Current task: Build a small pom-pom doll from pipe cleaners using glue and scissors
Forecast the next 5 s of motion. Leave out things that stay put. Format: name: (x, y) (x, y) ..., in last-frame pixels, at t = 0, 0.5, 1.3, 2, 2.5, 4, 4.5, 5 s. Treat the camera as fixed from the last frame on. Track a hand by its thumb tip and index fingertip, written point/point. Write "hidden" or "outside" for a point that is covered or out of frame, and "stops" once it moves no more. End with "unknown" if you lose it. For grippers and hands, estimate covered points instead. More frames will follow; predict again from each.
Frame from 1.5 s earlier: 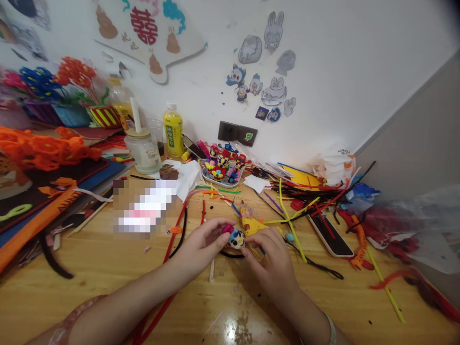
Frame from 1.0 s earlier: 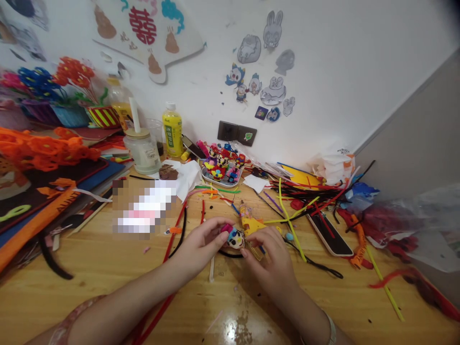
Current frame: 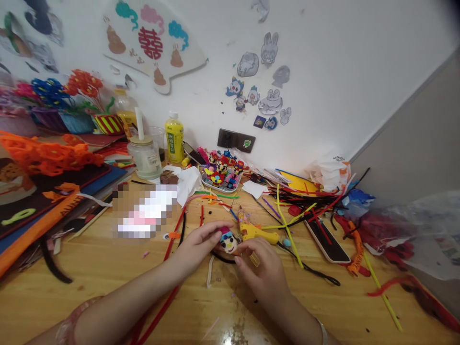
left hand: (226, 232)/(233, 225) (230, 236)/(232, 228) (230, 239)/(232, 230) (230, 239)/(232, 230) (231, 240)/(231, 231) (222, 225)/(226, 217) (227, 233)/(224, 228) (230, 236)/(224, 230)
right hand: (238, 256)/(237, 253) (241, 251)/(240, 249) (242, 251)/(240, 248) (242, 251)/(240, 248) (241, 251)/(239, 248) (260, 250)/(251, 256) (240, 248)/(233, 240) (240, 248)/(237, 241)

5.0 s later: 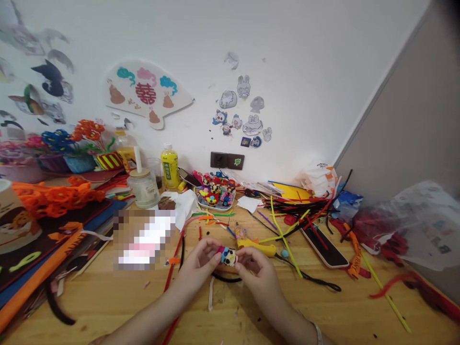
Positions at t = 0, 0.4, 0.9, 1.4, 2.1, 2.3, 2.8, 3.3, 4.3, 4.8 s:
small pom-pom doll with pink and blue body: (228, 256) (230, 257) (229, 259) (229, 260) (218, 251) (216, 252) (215, 254) (214, 254) (226, 257) (230, 259)
left hand: (225, 254)/(221, 249) (226, 257)/(221, 253) (227, 256)/(221, 253) (228, 258)/(221, 255) (217, 243)/(219, 240) (216, 244)/(220, 241) (218, 245)/(220, 244) (217, 245)/(219, 242) (223, 250)/(222, 247) (228, 259)/(230, 254)
right hand: (238, 265)/(235, 258) (242, 266)/(238, 264) (240, 265)/(237, 265) (241, 265)/(238, 267) (251, 259)/(244, 264) (251, 260)/(246, 268) (245, 267)/(238, 273) (244, 266)/(238, 270) (238, 263)/(234, 258) (242, 265)/(237, 259)

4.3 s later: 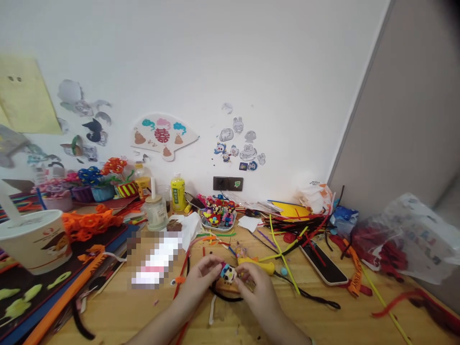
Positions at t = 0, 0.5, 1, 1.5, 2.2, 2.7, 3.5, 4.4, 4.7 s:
left hand: (224, 265)/(224, 264) (228, 273)/(231, 270) (228, 276)/(232, 274) (227, 274)/(232, 274) (228, 280)/(230, 278) stops

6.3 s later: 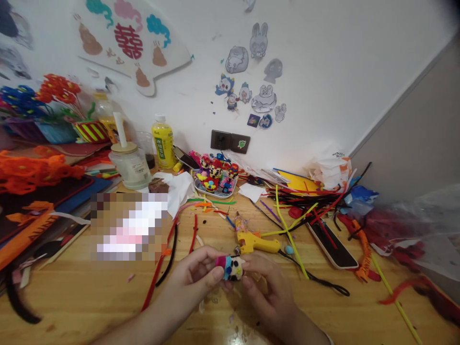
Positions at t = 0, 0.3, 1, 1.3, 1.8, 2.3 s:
small pom-pom doll with pink and blue body: (230, 267) (231, 267) (224, 260) (212, 253) (211, 251) (219, 247)
left hand: (227, 269)/(228, 264) (227, 270)/(227, 264) (223, 250)/(226, 247) (213, 240)/(220, 240) (212, 245)/(219, 240) (225, 276)/(233, 279)
right hand: (248, 280)/(244, 269) (247, 278)/(242, 268) (247, 272)/(241, 257) (250, 270)/(239, 276) (238, 268)/(232, 271) (234, 272)/(228, 276)

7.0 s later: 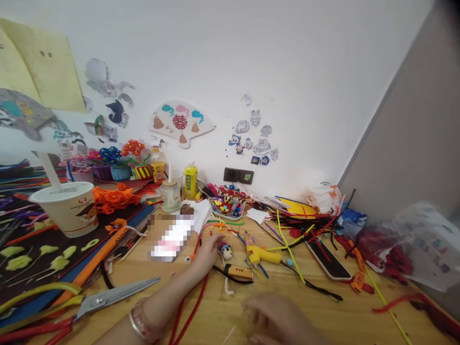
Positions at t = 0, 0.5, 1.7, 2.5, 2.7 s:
short cream pipe cleaner: (227, 287) (236, 259) (243, 257) stops
left hand: (218, 244)/(226, 237) (238, 260)/(245, 256) (238, 261)/(245, 261) (245, 258)/(251, 261) (241, 255)/(243, 250)
right hand: (247, 339)/(234, 301) (240, 264)/(234, 267) (245, 257)/(243, 263) (243, 261)/(237, 261) (245, 257)/(240, 258)

